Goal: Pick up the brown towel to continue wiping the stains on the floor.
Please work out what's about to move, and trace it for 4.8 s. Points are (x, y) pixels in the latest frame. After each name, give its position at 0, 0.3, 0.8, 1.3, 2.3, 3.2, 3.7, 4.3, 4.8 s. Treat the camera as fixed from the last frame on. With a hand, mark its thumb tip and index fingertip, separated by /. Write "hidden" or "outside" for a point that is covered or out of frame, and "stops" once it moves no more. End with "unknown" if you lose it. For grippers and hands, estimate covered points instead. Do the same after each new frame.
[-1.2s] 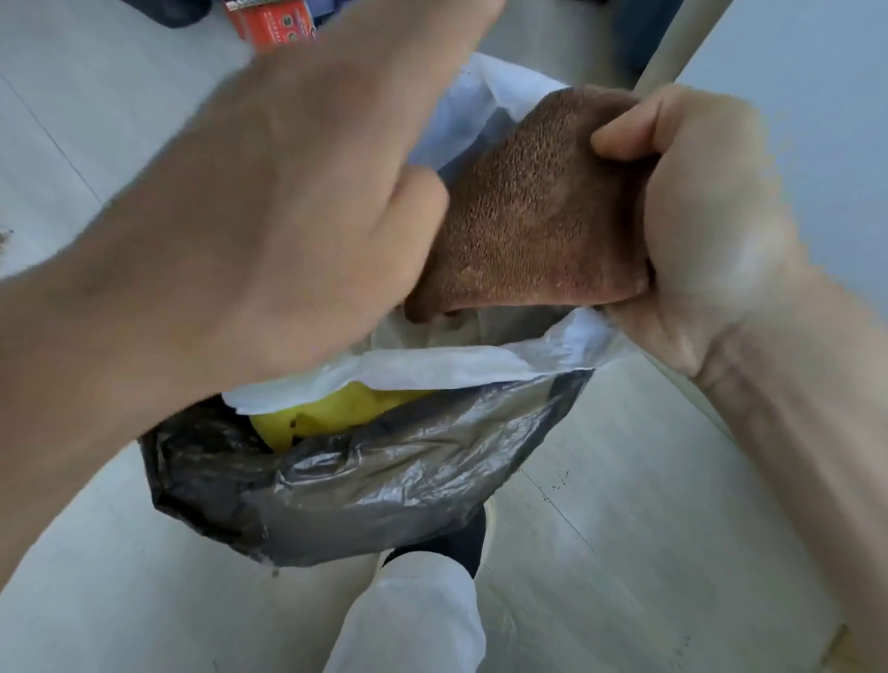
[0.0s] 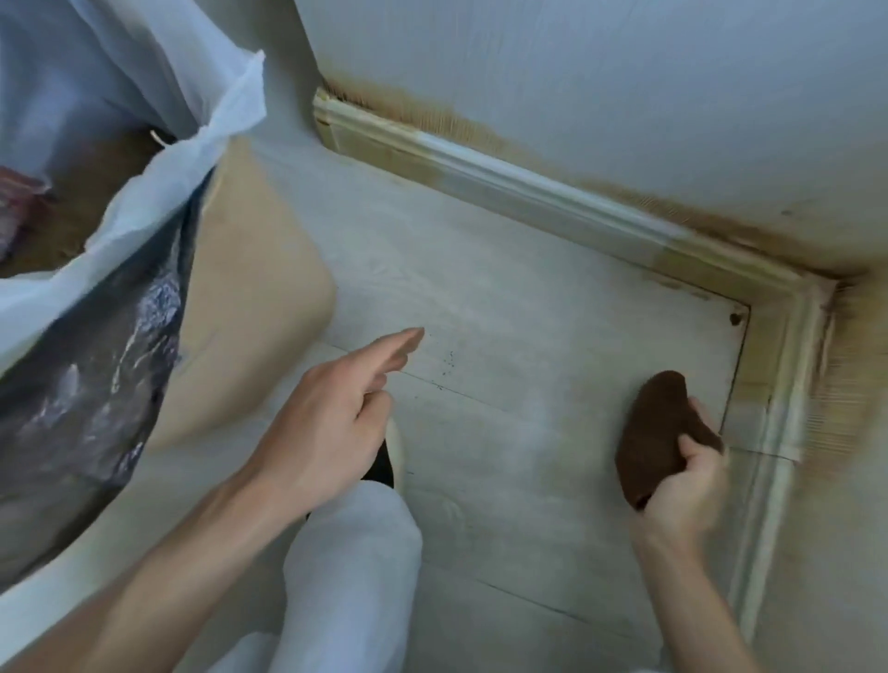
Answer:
brown towel: (659, 437) (509, 267) (447, 365) (283, 188) (367, 356) (579, 489) (618, 561) (617, 420) (672, 442)
beige trash bin lined with plastic bags: (125, 278) (125, 278) (56, 306) outside (206, 300) stops
left hand: (363, 390)/(423, 326) (325, 410)/(374, 338) (313, 317)/(299, 213) (220, 363)/(214, 281) (252, 385)/(270, 312) (366, 390)/(403, 322) (390, 410)/(441, 351) (378, 404)/(418, 343) (372, 401)/(411, 338)
right hand: (684, 440)/(689, 400) (493, 301)/(480, 258) (483, 389)/(437, 390) (302, 202)/(280, 213) (325, 429)/(322, 390) (606, 497)/(611, 438) (616, 547)/(652, 524) (587, 440)/(641, 401) (659, 461)/(713, 430)

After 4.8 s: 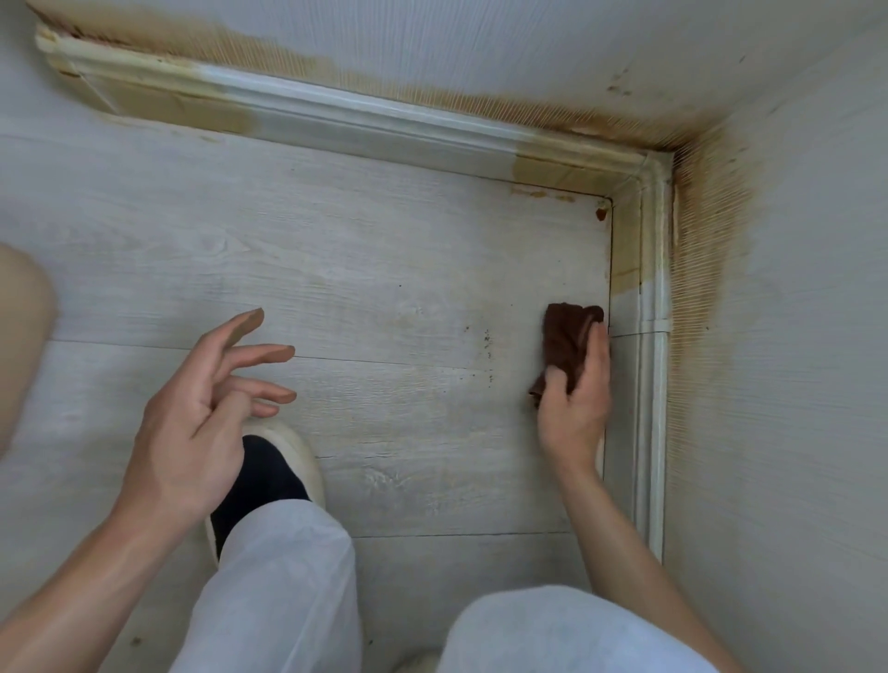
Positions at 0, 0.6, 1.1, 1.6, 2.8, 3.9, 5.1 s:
brown towel: (568, 347) (568, 252) (568, 238) (523, 238) (474, 368) (432, 272) (212, 292)
left hand: (231, 398)/(257, 316) (230, 399)/(258, 314) (211, 400)/(234, 313) (198, 403)/(217, 314) (275, 407)/(303, 324) (234, 395)/(262, 313) (108, 362)/(78, 259)
right hand: (560, 368)/(600, 324) (564, 284)/(571, 241) (577, 248)/(575, 208) (555, 232)/(540, 201) (496, 373)/(477, 350) (405, 298)/(420, 241) (201, 354)/(175, 322)

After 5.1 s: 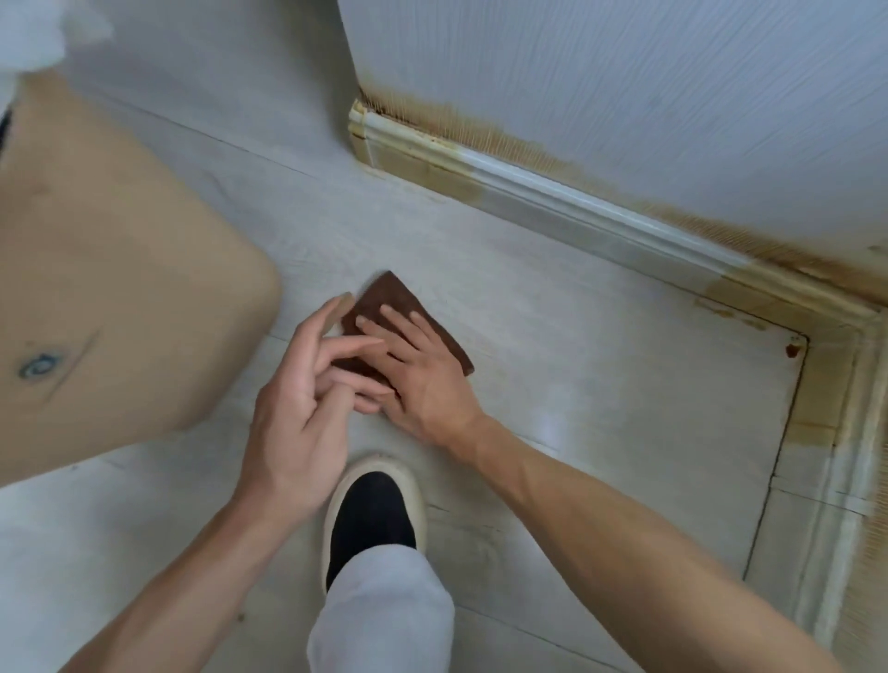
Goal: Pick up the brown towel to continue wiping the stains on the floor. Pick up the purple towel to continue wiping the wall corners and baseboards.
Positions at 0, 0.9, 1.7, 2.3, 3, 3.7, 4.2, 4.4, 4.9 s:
brown towel: (398, 330) outside hidden hidden hidden hidden hidden hidden hidden

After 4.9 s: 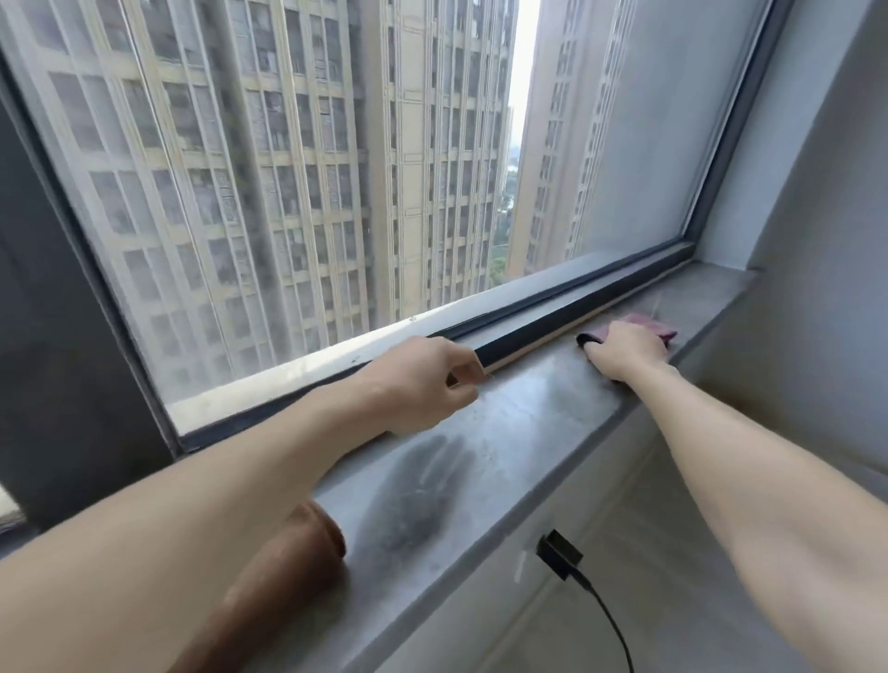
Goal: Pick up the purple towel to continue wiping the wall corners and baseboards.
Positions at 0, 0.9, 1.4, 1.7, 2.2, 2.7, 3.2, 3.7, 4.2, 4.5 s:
left hand: (474, 383)/(484, 378) (182, 247)/(201, 208) unknown
right hand: (585, 344)/(611, 346) (237, 211)/(242, 254) unknown

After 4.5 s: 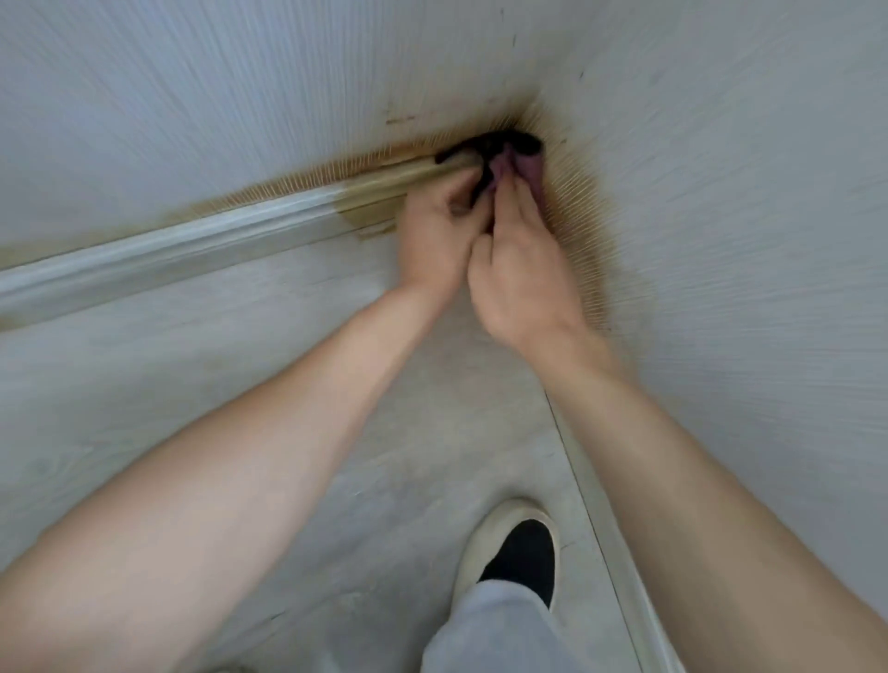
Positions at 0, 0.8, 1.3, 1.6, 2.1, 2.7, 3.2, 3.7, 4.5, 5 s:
purple towel with black trim: (513, 167) (474, 171) (478, 289) (485, 185) (439, 199) (390, 212) (339, 201) (335, 288) (469, 215) (393, 232)
left hand: (496, 189)/(497, 206) (467, 213)/(474, 169) (410, 275)/(443, 256) (330, 289)/(362, 278) (301, 310)/(332, 305) (264, 309)/(297, 306) (257, 326)/(287, 325) (225, 352)/(239, 321) (256, 372)/(256, 334) (276, 376)/(250, 330)
right hand: (490, 234)/(515, 168) (460, 212)/(463, 161) (476, 264)/(492, 237) (498, 178)/(508, 142) (456, 187)/(454, 149) (408, 216)/(383, 179) (362, 225)/(337, 197) (360, 282)/(364, 268) (468, 220)/(469, 215) (420, 263)/(407, 239)

